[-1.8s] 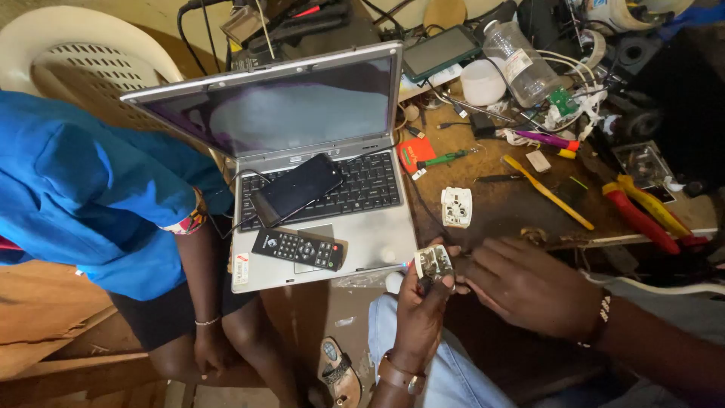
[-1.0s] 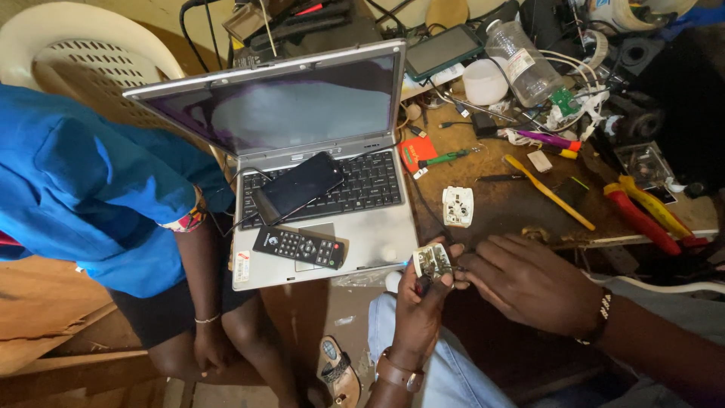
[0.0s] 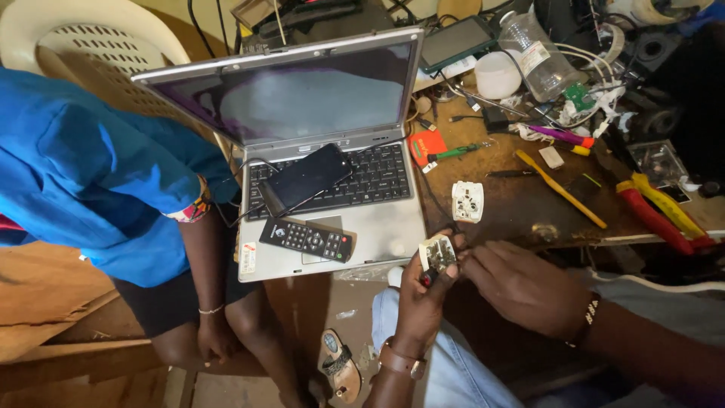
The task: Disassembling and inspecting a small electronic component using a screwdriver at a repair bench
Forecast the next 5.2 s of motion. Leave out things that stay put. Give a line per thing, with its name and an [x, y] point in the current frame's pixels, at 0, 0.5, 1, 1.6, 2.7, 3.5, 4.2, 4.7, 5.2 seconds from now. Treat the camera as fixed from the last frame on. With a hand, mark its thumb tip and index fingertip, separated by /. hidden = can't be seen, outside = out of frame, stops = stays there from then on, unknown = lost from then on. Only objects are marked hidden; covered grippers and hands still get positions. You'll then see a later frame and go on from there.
right hand: [471, 282]/[467, 278] [462, 278]/[462, 261] [466, 271]/[454, 254] [474, 271]/[471, 271] [458, 273]/[454, 249] [466, 269]/[456, 252] [459, 269]/[448, 247] [463, 267]/[457, 234] [468, 264]/[464, 263]

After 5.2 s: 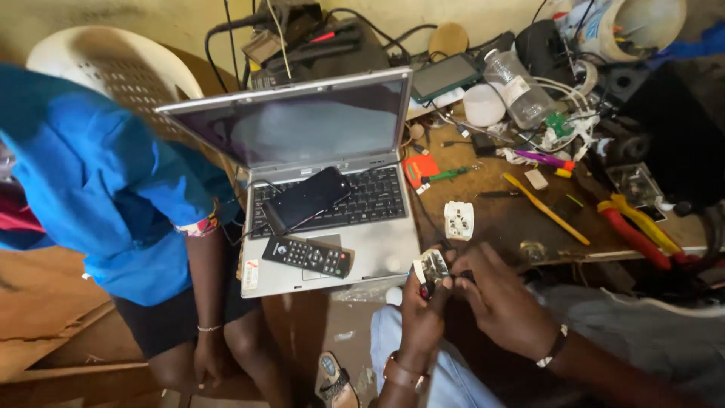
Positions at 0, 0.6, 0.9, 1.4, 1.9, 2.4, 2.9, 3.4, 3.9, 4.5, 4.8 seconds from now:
white plug adapter body with metal contacts: [431, 269] [431, 268] [441, 283] [447, 298] [449, 303] [451, 302] [446, 300] [449, 297] [451, 300] [452, 303] [445, 294]
thin black screwdriver: [464, 274] [476, 261] [484, 253] [481, 283] [479, 309] [482, 320] [480, 319] [478, 319] [489, 328] hidden hidden
left hand: [450, 277]/[437, 249] [449, 276]/[438, 251] [439, 278]/[454, 254] [425, 278]/[461, 261] [415, 287]/[469, 275] [433, 287]/[474, 308] [431, 287]/[463, 307] [440, 279]/[461, 287] [445, 279]/[465, 297] [446, 287]/[466, 291] [433, 277]/[461, 292]
right hand: [460, 279]/[456, 279] [456, 274]/[460, 273] [501, 256]/[468, 222] [472, 304]/[465, 290] [469, 302]/[461, 295] [475, 301]/[462, 290] [462, 304]/[450, 271] [470, 303]/[469, 293] [478, 314]/[474, 301] [466, 307]/[468, 309] [463, 302]/[463, 299]

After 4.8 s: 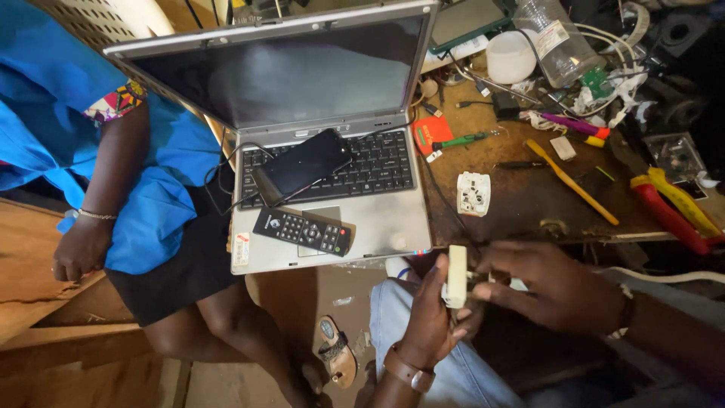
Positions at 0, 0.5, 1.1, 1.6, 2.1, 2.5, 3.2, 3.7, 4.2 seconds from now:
white plug adapter body with metal contacts: [457, 277] [462, 275] [463, 259] [456, 255] [459, 254] [459, 256] [458, 258] [465, 258] [469, 257]
thin black screwdriver: hidden hidden [499, 238] [503, 267] [508, 265] [524, 262] [515, 274] [526, 278] [524, 269]
left hand: [443, 257]/[475, 275] [448, 256]/[470, 267] [481, 268]/[464, 253] [461, 260]/[447, 238] [465, 259]/[454, 243] [461, 258]/[451, 235] [451, 257]/[451, 233] [455, 257]/[457, 233] [464, 268]/[445, 214]
right hand: [480, 291]/[478, 286] [487, 275]/[475, 273] [511, 258]/[494, 245] [495, 276]/[481, 260] [498, 270]/[483, 262] [509, 267]/[489, 252] [495, 278]/[481, 264] [503, 273]/[484, 261] [506, 266]/[493, 253]

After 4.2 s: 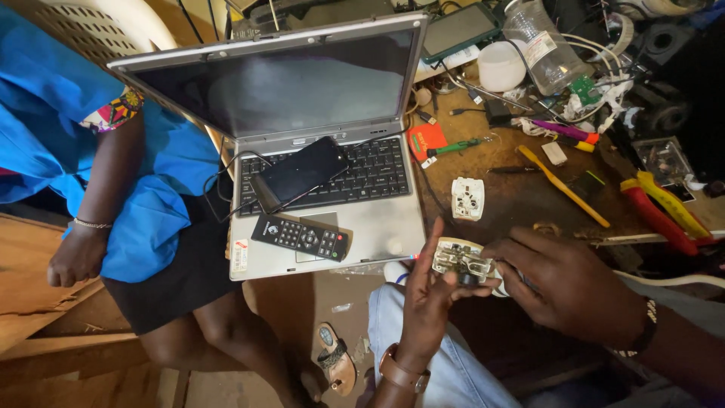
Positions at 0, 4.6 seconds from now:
left hand: [457, 273]/[439, 221] [437, 252]/[448, 236]
right hand: [498, 271]/[485, 258] [624, 200]/[628, 182]

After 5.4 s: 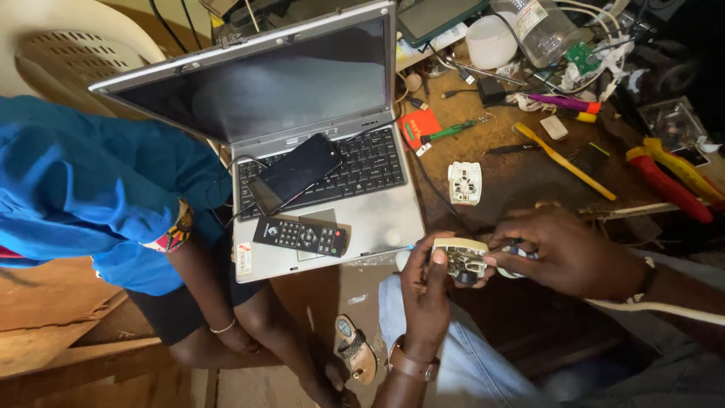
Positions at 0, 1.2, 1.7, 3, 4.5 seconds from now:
thin black screwdriver: hidden hidden [520, 272] [518, 280] [541, 166]
left hand: [439, 252]/[452, 238] [453, 257]/[448, 247] [455, 267]/[439, 260] [478, 285]/[450, 236] [470, 272]/[444, 236]
right hand: [487, 261]/[492, 260] [488, 275]/[474, 249] [487, 283]/[481, 266] [486, 287]/[471, 271] [678, 280]/outside

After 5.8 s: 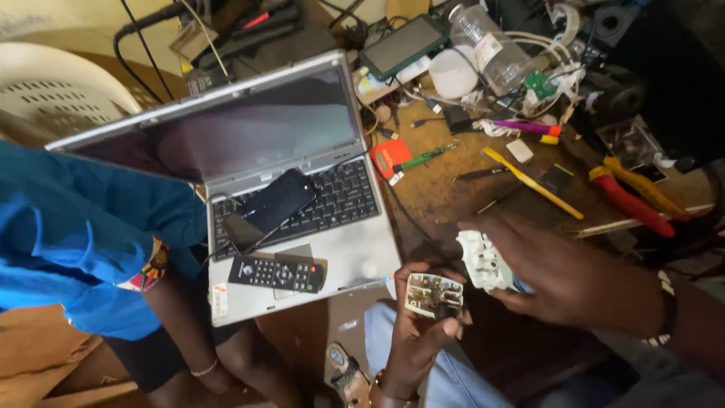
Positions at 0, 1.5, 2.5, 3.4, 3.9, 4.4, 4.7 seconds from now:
white and orange adapter cover: [485, 260] [458, 266] [459, 256] [464, 271] stops
left hand: [456, 322]/[427, 272] [453, 331]/[429, 271] [423, 316]/[430, 254] [450, 307]/[425, 262] [448, 311]/[424, 262] stops
right hand: [489, 297]/[456, 228] [475, 301]/[426, 258] [484, 289]/[434, 254] [480, 293]/[442, 245] [472, 294]/[440, 252] stops

